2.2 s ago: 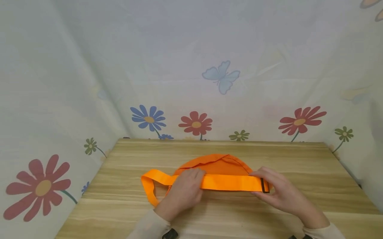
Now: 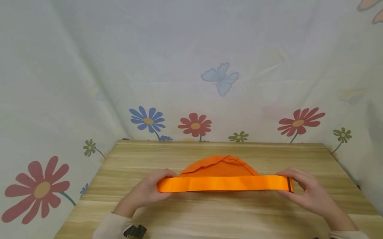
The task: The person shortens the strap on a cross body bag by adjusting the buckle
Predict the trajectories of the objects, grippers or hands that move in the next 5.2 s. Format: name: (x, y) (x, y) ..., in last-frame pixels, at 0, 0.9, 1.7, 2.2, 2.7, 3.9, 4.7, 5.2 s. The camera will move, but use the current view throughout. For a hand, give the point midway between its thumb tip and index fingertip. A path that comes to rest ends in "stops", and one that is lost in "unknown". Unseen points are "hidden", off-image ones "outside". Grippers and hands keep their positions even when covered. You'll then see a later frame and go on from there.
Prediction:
left hand: (173, 184) (164, 180) (165, 182) (161, 182) (159, 188) (162, 184) (162, 188) (163, 193)
right hand: (271, 183) (277, 186) (276, 183) (277, 188) (277, 188) (278, 186) (275, 194) (275, 196)

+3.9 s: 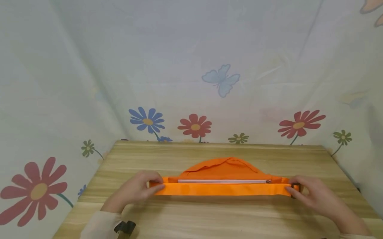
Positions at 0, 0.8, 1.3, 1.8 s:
left hand: (161, 186) (161, 190) (162, 195) (166, 200)
right hand: (279, 188) (276, 196) (275, 198) (272, 203)

